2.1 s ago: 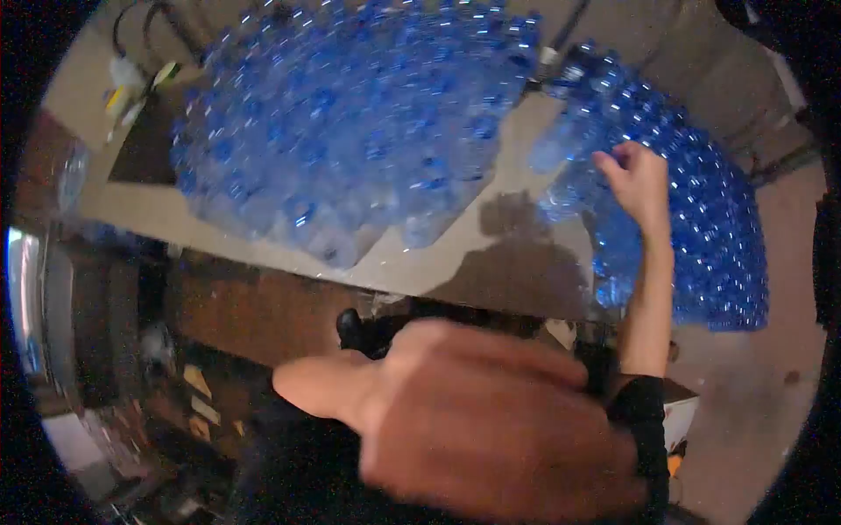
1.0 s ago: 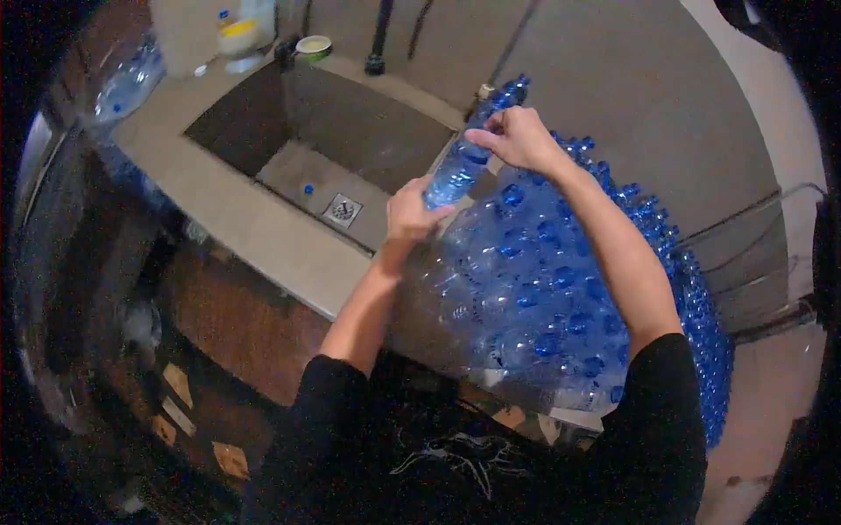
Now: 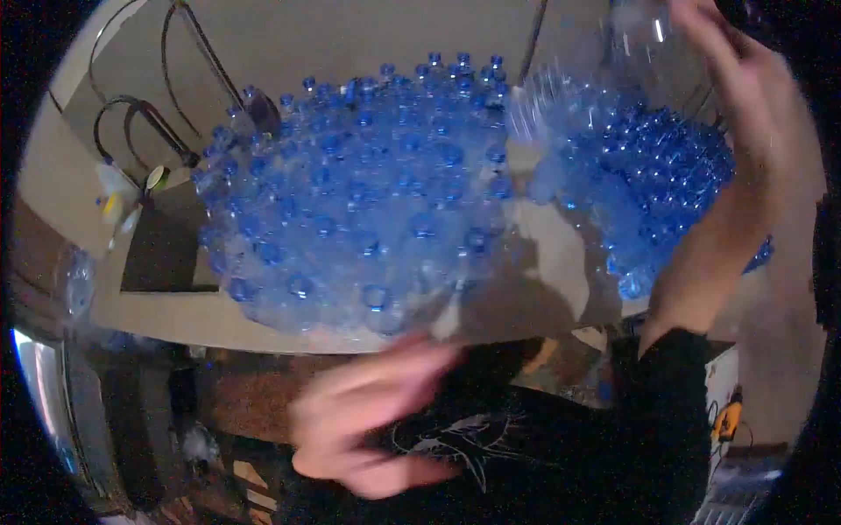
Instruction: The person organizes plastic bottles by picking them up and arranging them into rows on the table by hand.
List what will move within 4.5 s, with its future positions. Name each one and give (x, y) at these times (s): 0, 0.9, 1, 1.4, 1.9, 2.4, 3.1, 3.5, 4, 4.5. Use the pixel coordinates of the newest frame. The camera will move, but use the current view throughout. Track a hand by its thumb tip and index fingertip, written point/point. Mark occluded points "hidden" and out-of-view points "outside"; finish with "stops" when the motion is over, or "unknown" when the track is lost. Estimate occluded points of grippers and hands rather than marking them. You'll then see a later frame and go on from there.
clear blue plastic bottle: (552, 173) (552, 173) (552, 173) (548, 165) (550, 167) (556, 175) (579, 210) (591, 209) (577, 130) (169, 185)
clear blue plastic bottle: (598, 79) (550, 256) (552, 242) (567, 204) (561, 190) (559, 189) (570, 165) (582, 171) hidden hidden
left hand: (423, 425)/(360, 308) (562, 284)/(540, 251) (566, 271)/(531, 239) (556, 225)/(523, 198) (552, 214)/(518, 191) (551, 211)/(519, 190) (559, 195)/(536, 167) (559, 231)/(542, 204) (331, 374)/(320, 350) (173, 282)/(152, 258)
right hand: (674, 29)/(673, 17) (546, 217)/(562, 196) (542, 214)/(565, 193) (538, 199)/(574, 176) (540, 196)/(574, 175) (544, 199)/(573, 180) (576, 230)/(610, 207) (609, 182)/(621, 167) (600, 50)/(605, 38) (117, 143)/(136, 134)

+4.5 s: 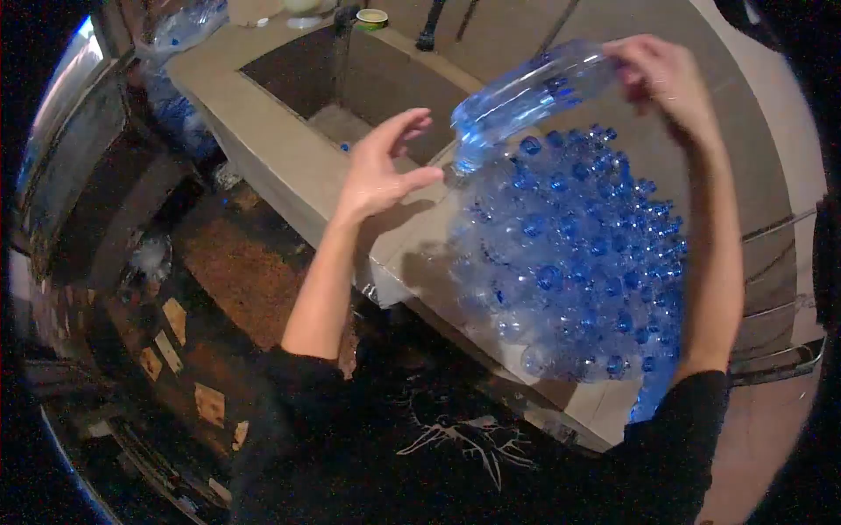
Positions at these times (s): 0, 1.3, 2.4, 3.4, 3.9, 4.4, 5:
clear blue plastic bottle: hidden hidden (659, 327) (658, 330) (658, 334) (650, 362) (668, 376)
clear blue plastic bottle: hidden (757, 285) (660, 354) (663, 350) (661, 348) (670, 341) (674, 348)
left hand: (439, 172)/(426, 117) (597, 401)/(597, 359) (640, 362)/(638, 334) (643, 361)/(640, 332) (642, 360)/(639, 331) (649, 352)/(652, 326) (637, 377)/(640, 353)
right hand: (620, 50)/(614, 59) (788, 334)/(795, 321) (641, 340)/(659, 344) (639, 338)/(661, 344) (640, 344)/(659, 346) (634, 371)/(654, 373) (685, 370)/(690, 365)

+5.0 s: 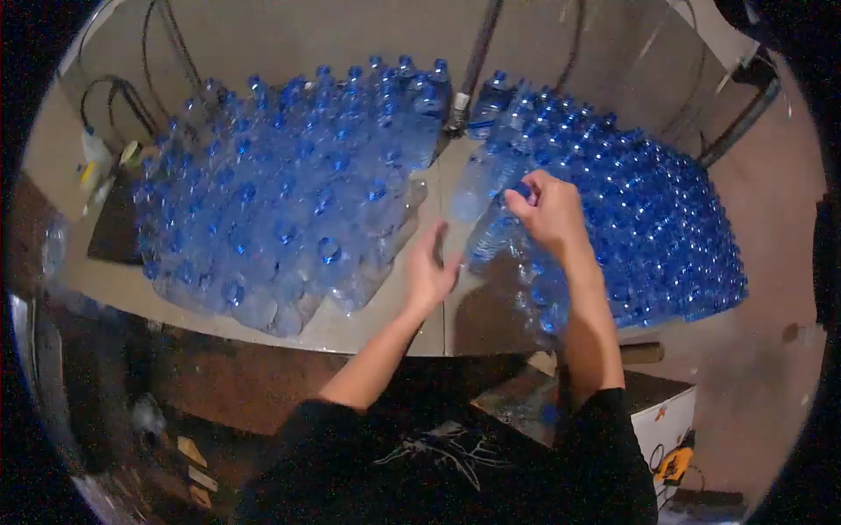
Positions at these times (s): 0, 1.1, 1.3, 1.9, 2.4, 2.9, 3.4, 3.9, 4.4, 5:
clear blue plastic bottle: (497, 226) (125, 249) (133, 240) (150, 231) hidden hidden hidden hidden hidden hidden
clear blue plastic bottle: (477, 181) (477, 181) (477, 181) (477, 181) (477, 181) (479, 179) (479, 179) (479, 181) (481, 178) (492, 207)
clear blue plastic bottle: hidden hidden hidden (153, 118) (437, 303) (464, 232) (455, 214) (447, 215) (448, 213) (464, 194)
left hand: (461, 257)/(439, 226) (144, 271)/(125, 252) (153, 262)/(139, 244) (157, 260)/(139, 245) (427, 387)/(401, 313) (466, 256)/(429, 216) (456, 243)/(417, 212) (454, 242)/(414, 212) (451, 241)/(414, 210) (464, 227)/(432, 196)
right hand: (508, 200)/(527, 185) (108, 232)/(115, 213) (115, 205)/(120, 188) (142, 87)/(153, 69) (519, 218)/(533, 166) (465, 212)/(502, 198) (461, 213)/(497, 196) (455, 212)/(496, 193) (454, 210)/(497, 191) (469, 232)/(508, 215)

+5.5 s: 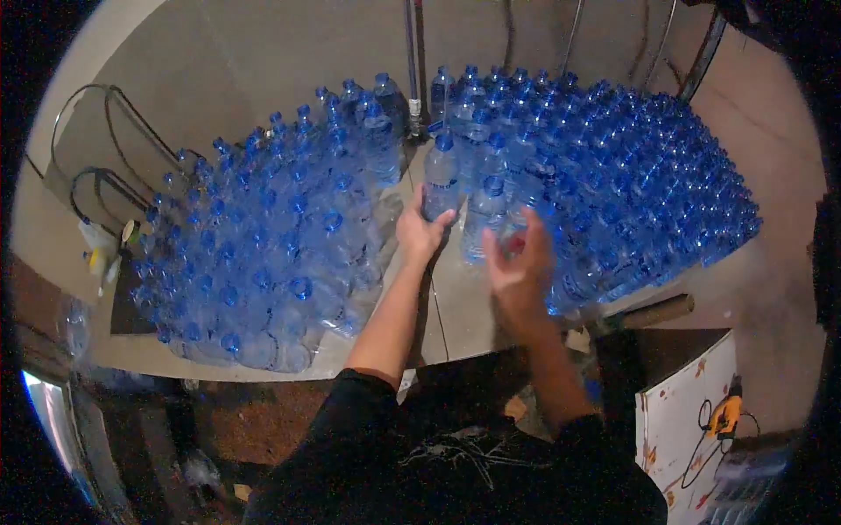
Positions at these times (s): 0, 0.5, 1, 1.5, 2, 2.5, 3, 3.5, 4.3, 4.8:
clear blue plastic bottle: (484, 220) (476, 233) (487, 216) (441, 172) (480, 213) (470, 221) (394, 199) (108, 326) (151, 323) (165, 329)
clear blue plastic bottle: (442, 179) (430, 189) (433, 177) (399, 195) (440, 175) (439, 178) hidden hidden hidden hidden
left hand: (449, 215)/(417, 188) (439, 266)/(416, 243) (446, 210)/(412, 185) (420, 218)/(382, 204) (450, 207)/(420, 181) (446, 210)/(414, 182) (343, 393)/(339, 373) (153, 385)/(132, 373) (177, 344)/(158, 333) (183, 343)/(165, 331)
right hand: (483, 236)/(525, 204) (491, 197)/(509, 171) (464, 245)/(504, 218) (428, 200)/(462, 181) (456, 236)/(496, 212) (474, 188)/(502, 162) (404, 130)/(424, 108) (72, 302)/(79, 282) (138, 297)/(132, 290) (148, 266)/(146, 252)

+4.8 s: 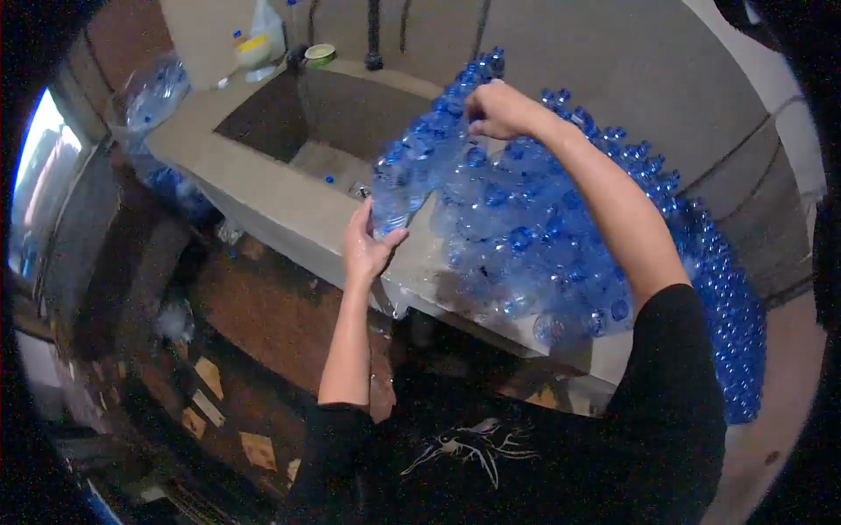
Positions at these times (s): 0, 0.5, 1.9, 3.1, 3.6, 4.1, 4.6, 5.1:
clear blue plastic bottle: hidden (738, 314) (670, 320) (743, 182) (517, 76) (514, 90) stops
clear blue plastic bottle: (453, 155) (753, 228) (674, 274) hidden hidden hidden hidden hidden
clear blue plastic bottle: hidden hidden hidden hidden hidden hidden (531, 124) (745, 189)
left hand: (406, 234)/(375, 199) (641, 440)/(662, 377) (663, 300)/(661, 272) (505, 385)/(504, 372) (379, 357)/(376, 351) (344, 363)/(340, 362) (355, 369)/(351, 367) (559, 409)/(571, 390)

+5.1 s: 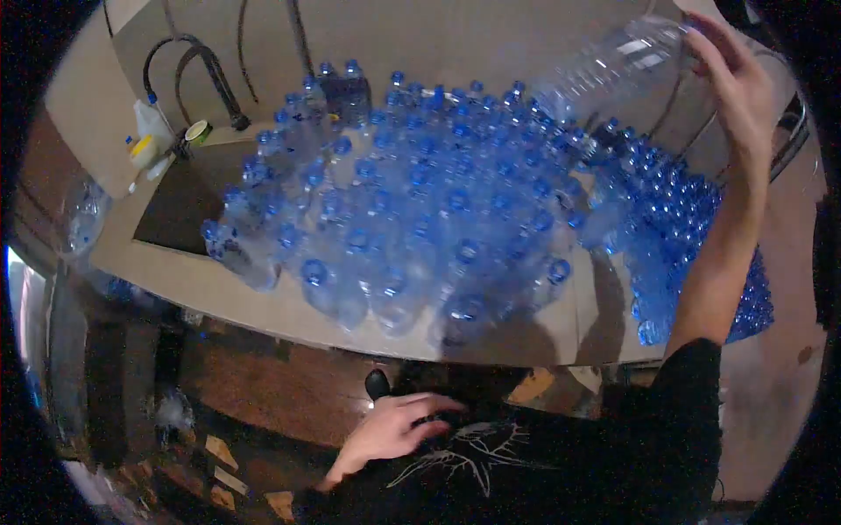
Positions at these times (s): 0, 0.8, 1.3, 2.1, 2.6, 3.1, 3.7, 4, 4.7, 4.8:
clear blue plastic bottle: hidden (607, 213) (604, 213) (603, 209) (617, 258) (628, 261) outside (339, 103) (347, 114) (347, 114)
clear blue plastic bottle: (611, 68) (616, 254) (610, 238) (611, 238) (621, 213) (626, 223) hidden hidden hidden hidden
left hand: (445, 426)/(456, 402) (599, 277)/(576, 247) (593, 264)/(572, 233) (593, 264)/(574, 233) (602, 242)/(590, 211) (597, 317)/(595, 284) (345, 394)/(343, 378) (302, 394)/(298, 380) (294, 395)/(293, 384) (303, 399)/(302, 387)
right hand: (681, 39)/(678, 28) (599, 248)/(629, 236) (592, 241)/(622, 231) (588, 239)/(614, 229) (619, 281)/(648, 266) (651, 243)/(660, 234) outside (346, 63)/(365, 62) (404, 70)/(414, 61) (404, 54)/(418, 44)

